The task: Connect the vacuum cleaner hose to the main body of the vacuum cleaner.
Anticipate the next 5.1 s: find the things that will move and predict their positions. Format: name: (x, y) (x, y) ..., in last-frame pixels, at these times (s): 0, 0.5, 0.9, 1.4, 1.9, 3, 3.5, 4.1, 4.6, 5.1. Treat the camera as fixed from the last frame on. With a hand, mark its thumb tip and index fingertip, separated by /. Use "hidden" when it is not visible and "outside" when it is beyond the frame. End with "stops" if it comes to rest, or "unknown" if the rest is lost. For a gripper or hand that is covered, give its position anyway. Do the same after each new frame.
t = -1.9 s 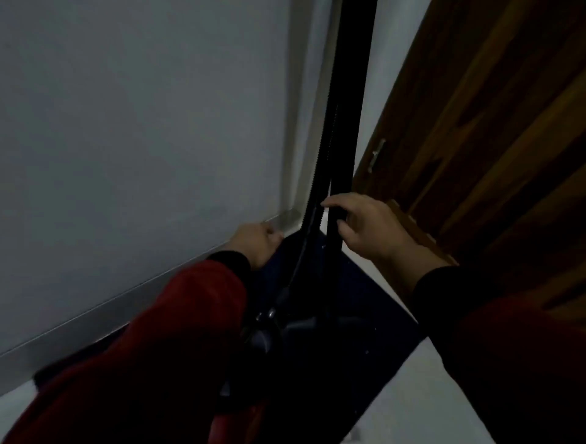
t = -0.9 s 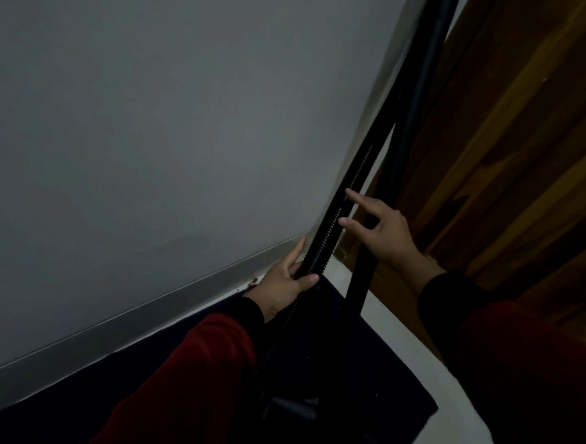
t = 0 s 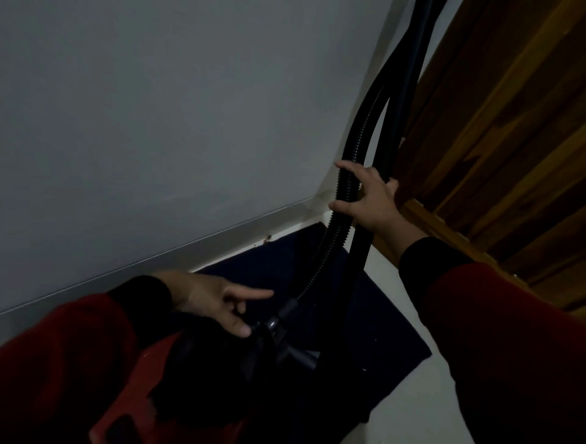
red and black vacuum cleaner body: (188, 389) (157, 410) hidden hidden hidden hidden hidden hidden hidden hidden
black vacuum hose with wand and floor nozzle: (385, 165) (375, 162) (427, 20) hidden hidden hidden hidden hidden hidden hidden
left hand: (248, 332)/(275, 290) (220, 343)/(245, 313) unknown
right hand: (331, 201)/(335, 162) (328, 211)/(321, 172) (343, 156)/(305, 76) unknown

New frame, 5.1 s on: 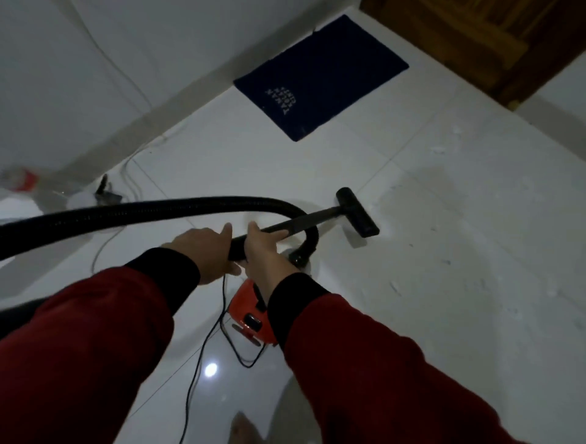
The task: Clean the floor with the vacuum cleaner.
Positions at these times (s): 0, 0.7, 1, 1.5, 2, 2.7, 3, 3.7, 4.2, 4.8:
black vacuum hose with wand and floor nozzle: (270, 233) (241, 288) (252, 290) (340, 244) (398, 201) (446, 140) (477, 125) (527, 121) (500, 146) (479, 179)
left hand: (241, 262)/(233, 216) (227, 314)/(229, 290) (240, 314)/(243, 307) (347, 252)/(341, 240) (415, 199)/(396, 181) (463, 127)/(449, 131) (500, 110)/(483, 115) (555, 104)/(539, 105) (528, 131)/(515, 132) (508, 170)/(495, 157)
right hand: (252, 219)/(286, 235) (248, 268)/(277, 270) (266, 260)/(291, 262) (348, 219)/(365, 219) (404, 180)/(412, 185) (449, 125)/(455, 132) (476, 111)/(482, 116) (526, 107)/(526, 116) (502, 131)/(503, 139) (481, 160)/(485, 168)

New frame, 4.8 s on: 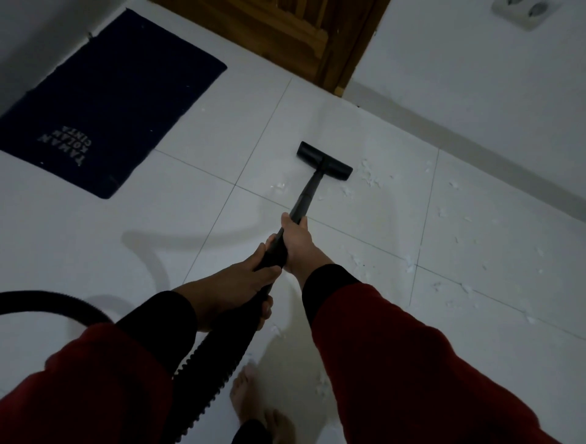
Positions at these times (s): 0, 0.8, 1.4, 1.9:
black vacuum hose with wand and floor nozzle: (277, 252) (271, 344) outside outside
left hand: (282, 263)/(275, 234) (279, 383)/(281, 348) outside outside
right hand: (281, 217)/(294, 214) (273, 289)/(298, 279) (203, 414)/(242, 386) outside

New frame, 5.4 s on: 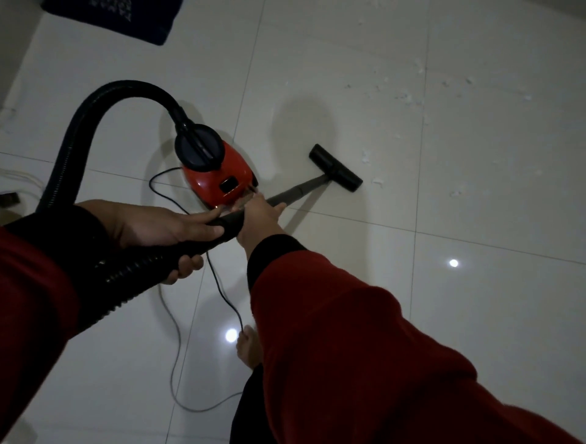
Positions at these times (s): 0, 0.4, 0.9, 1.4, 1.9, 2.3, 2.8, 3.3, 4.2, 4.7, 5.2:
black vacuum hose with wand and floor nozzle: hidden (284, 232) (365, 187) (367, 150) (363, 78) (367, 38) outside outside outside outside outside

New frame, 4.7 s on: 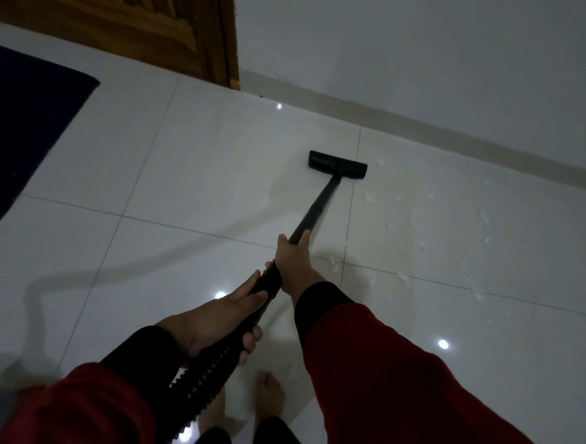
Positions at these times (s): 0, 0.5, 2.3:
black vacuum hose with wand and floor nozzle: (271, 278) (256, 322) outside
left hand: (268, 290)/(265, 264) (250, 344)/(254, 314) outside
right hand: (280, 238)/(305, 229) (266, 275)/(291, 264) outside

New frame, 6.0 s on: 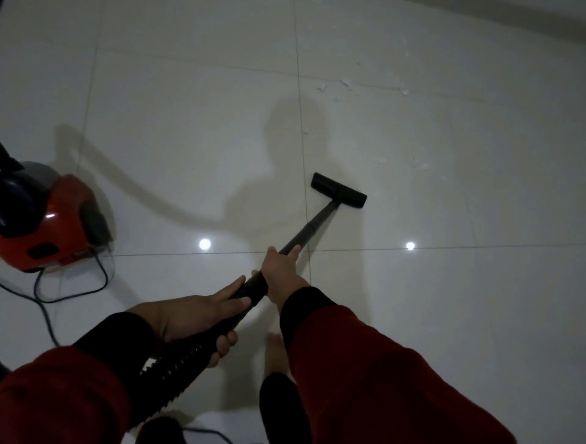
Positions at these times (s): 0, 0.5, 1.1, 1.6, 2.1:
black vacuum hose with wand and floor nozzle: (255, 287) (249, 248) (271, 163) (297, 114) (298, 72)
left hand: (251, 296)/(247, 269) (248, 256)/(241, 235) (271, 152)/(267, 144) (299, 100)/(291, 98) (303, 51)/(294, 52)

